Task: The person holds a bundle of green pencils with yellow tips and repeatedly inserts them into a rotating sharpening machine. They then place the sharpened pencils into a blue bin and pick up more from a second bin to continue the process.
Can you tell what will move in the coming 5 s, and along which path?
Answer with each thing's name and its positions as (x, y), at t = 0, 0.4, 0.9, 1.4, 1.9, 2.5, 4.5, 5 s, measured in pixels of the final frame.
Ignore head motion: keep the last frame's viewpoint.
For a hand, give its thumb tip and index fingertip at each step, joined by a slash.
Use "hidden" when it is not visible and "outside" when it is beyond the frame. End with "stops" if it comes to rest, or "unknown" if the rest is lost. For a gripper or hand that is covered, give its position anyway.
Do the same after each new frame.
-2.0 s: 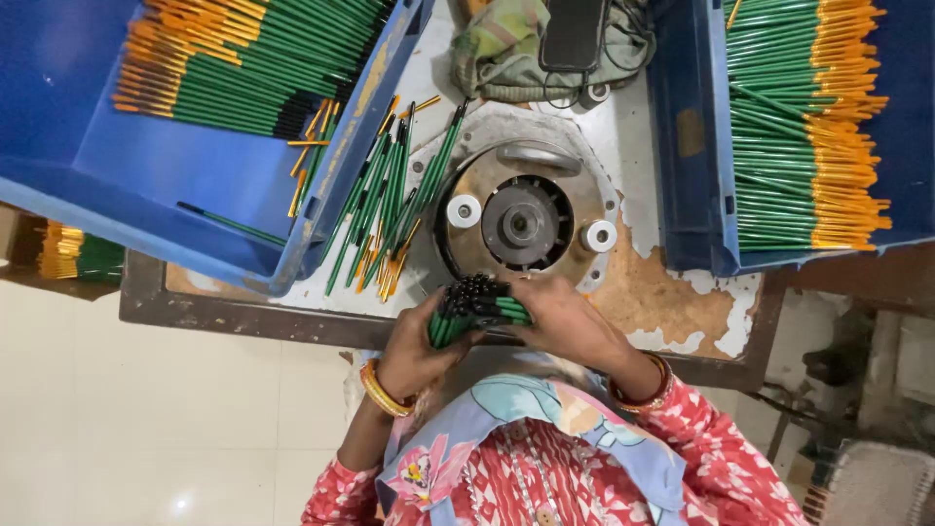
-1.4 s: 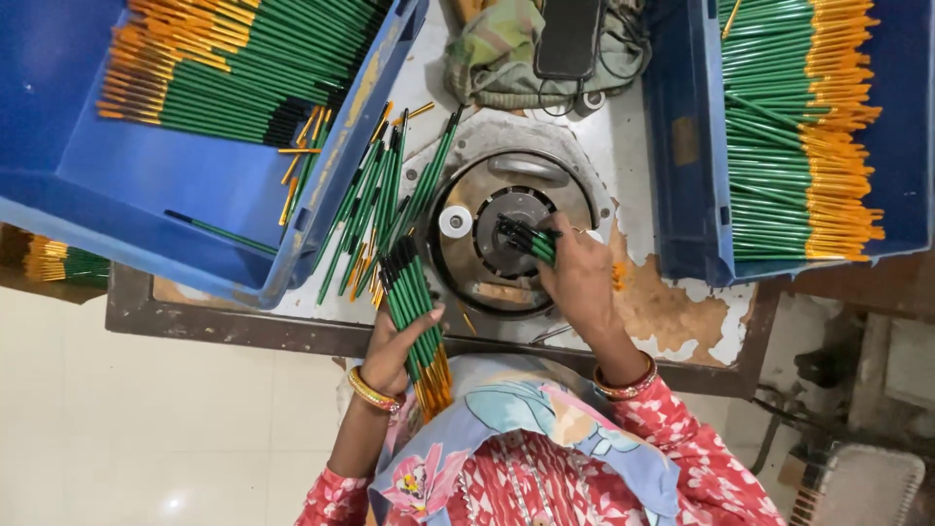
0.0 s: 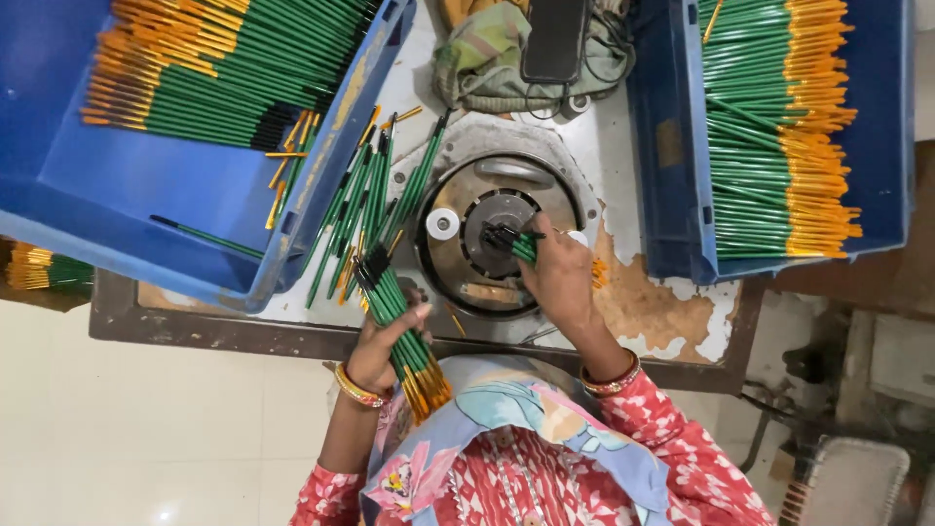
large bundle of green, yellow-tipped pencils: (400, 332) (370, 322) (69, 220) (193, 161) (188, 148) (242, 119) hidden hidden
small bunch of green, yellow-tipped pencils: (538, 250) (572, 260) (738, 155) hidden hidden hidden hidden hidden
left hand: (419, 315)/(414, 299) (389, 315)/(380, 281) (114, 190)/(67, 185) (212, 171)/(214, 171) (211, 134)/(233, 80) (301, 86)/(296, 77) unknown
right hand: (521, 259)/(530, 226) (555, 268)/(569, 230) (668, 160)/(690, 99) (708, 146)/(752, 86) (785, 227)/(789, 224) (775, 227)/(775, 232) (696, 258)/(714, 239) unknown

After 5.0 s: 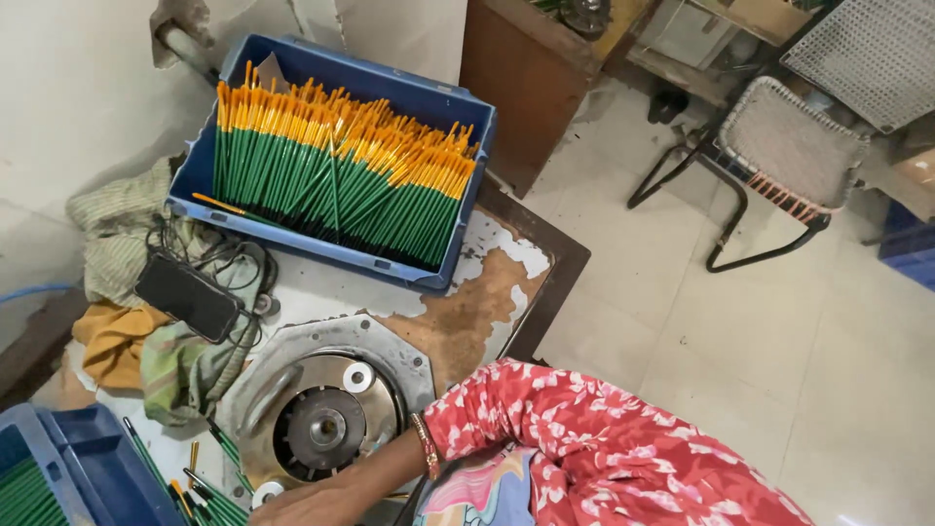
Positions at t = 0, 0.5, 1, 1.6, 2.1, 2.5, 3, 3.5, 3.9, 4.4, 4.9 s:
small bunch of green, yellow-tipped pencils: hidden hidden (344, 465) (334, 394) (329, 400) (342, 423) (336, 388) (334, 393) (363, 412) (348, 389) (335, 390)

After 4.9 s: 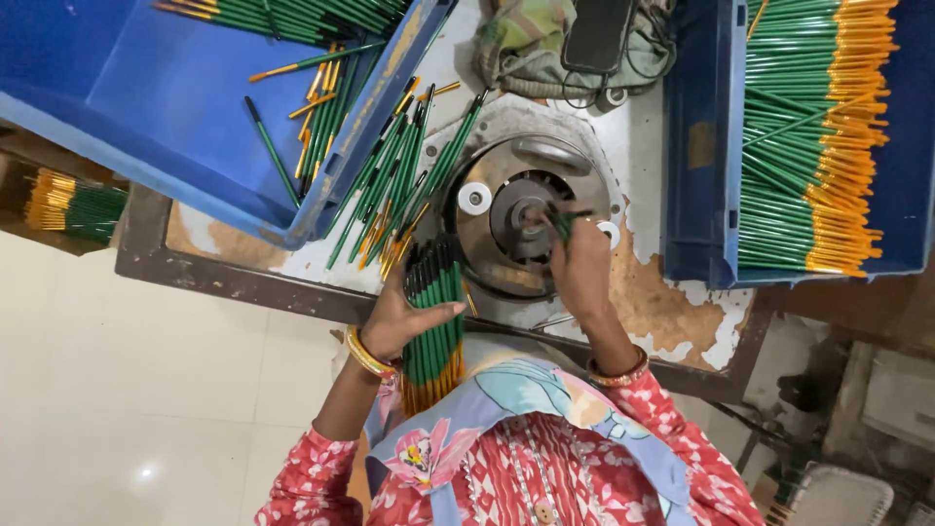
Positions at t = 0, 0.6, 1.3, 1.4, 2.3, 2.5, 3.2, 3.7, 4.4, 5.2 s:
small bunch of green, yellow-tipped pencils: (561, 224) (557, 230) (588, 260) (511, 304) (547, 221) (572, 260) (557, 234) (567, 244) (555, 230) (602, 264)
left hand: (457, 307)/(436, 251) (443, 304)/(425, 246) (467, 315)/(452, 255) (481, 334)/(479, 276) (445, 303)/(424, 254) (465, 316)/(457, 261) (444, 303)/(430, 260) (464, 310)/(452, 259) (437, 295)/(429, 268) (456, 291)/(432, 237)
right hand: (547, 231)/(550, 216) (552, 242)/(551, 213) (560, 254)/(556, 249) (493, 318)/(502, 285) (545, 230)/(548, 212) (535, 255)/(544, 241) (552, 242)/(555, 213) (543, 238)/(552, 226) (542, 237)/(547, 213) (548, 284)/(560, 257)

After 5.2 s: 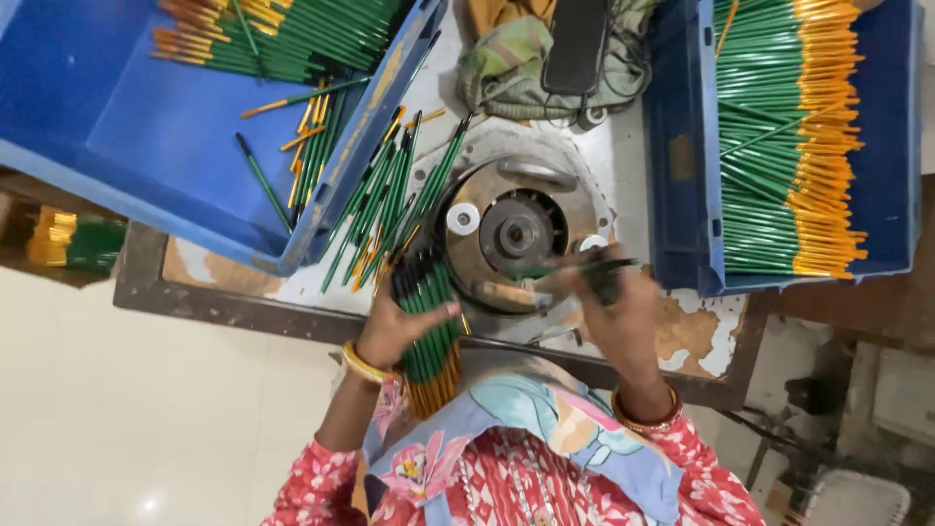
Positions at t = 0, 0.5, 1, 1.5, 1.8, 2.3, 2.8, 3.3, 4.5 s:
large bundle of green, yellow-tipped pencils: (428, 332) (425, 334) (440, 330) (422, 332) (427, 330) (452, 324) (421, 338) (428, 333) (431, 335)
small bunch of green, yellow-tipped pencils: (596, 276) (553, 251) (522, 299) (558, 247) (545, 244) (505, 316) (554, 251) (565, 252) (568, 255)
left hand: (454, 307)/(429, 255) (444, 314)/(429, 272) (469, 329)/(458, 292) (424, 297)/(425, 285) (439, 311)/(434, 288) (476, 342)/(465, 294) (430, 311)/(423, 293) (450, 320)/(433, 272) (456, 320)/(435, 269)
right hand: (544, 297)/(555, 270) (544, 260)/(547, 233) (526, 285)/(532, 261) (548, 265)/(555, 224) (538, 250)/(548, 228) (501, 333)/(515, 312) (546, 265)/(548, 229) (545, 255)/(555, 227) (544, 257)/(555, 240)

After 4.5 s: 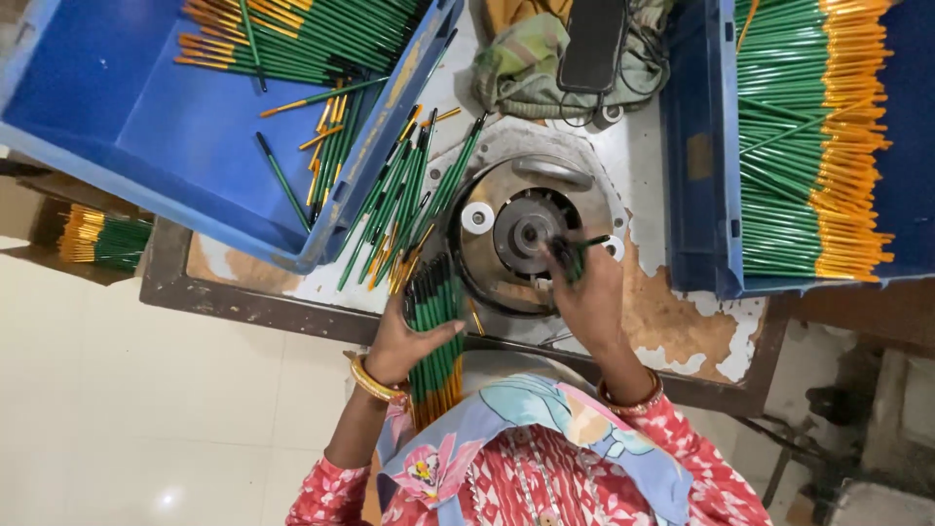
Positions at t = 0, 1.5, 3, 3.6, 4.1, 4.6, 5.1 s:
large bundle of green, yellow-tipped pencils: (434, 339) (441, 338) (433, 340) (415, 324) (404, 318) (428, 329) (437, 334)
small bunch of green, yellow-tipped pencils: (570, 257) (568, 296) (562, 259) (561, 244) (838, 198) (813, 192) hidden
left hand: (459, 323)/(437, 273) (471, 327)/(456, 279) (440, 303)/(441, 282) (430, 302)/(413, 277) (411, 289)/(403, 276) (436, 299)/(422, 284) (450, 311)/(432, 277)
right hand: (545, 259)/(556, 242) (535, 298)/(546, 284) (555, 265)/(563, 223) (553, 249)/(565, 227) (767, 192)/(794, 164) (768, 146)/(776, 130) (769, 157)/(776, 151)

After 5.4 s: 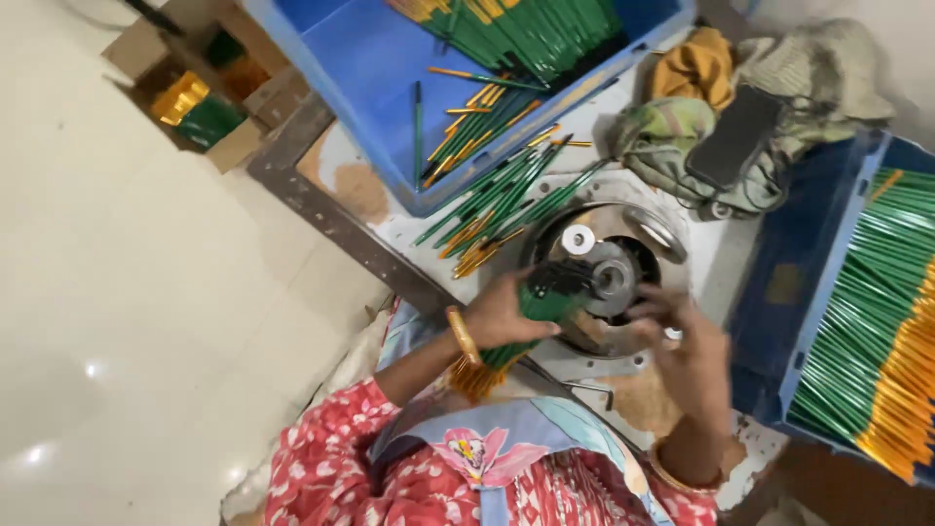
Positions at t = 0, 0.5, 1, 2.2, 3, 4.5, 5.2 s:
large bundle of green, yellow-tipped pencils: (523, 324) (481, 321) (478, 321) (466, 320) (486, 321) (476, 326) (513, 329)
small bunch of green, yellow-tipped pencils: hidden (734, 346) (643, 299) (644, 301) (717, 369) (639, 310) (588, 339)
left hand: (555, 334)/(557, 282) (498, 286)/(499, 278) (500, 297)/(493, 290) (489, 296)/(484, 282) (512, 315)/(508, 288) (498, 310)/(497, 296) (531, 351)/(541, 307)
right hand: (638, 321)/(647, 291) (791, 374)/(780, 367) (635, 296)/(644, 299) (635, 301)/(649, 293) (663, 352)/(667, 349) (629, 322)/(642, 297) (595, 327)/(599, 318)

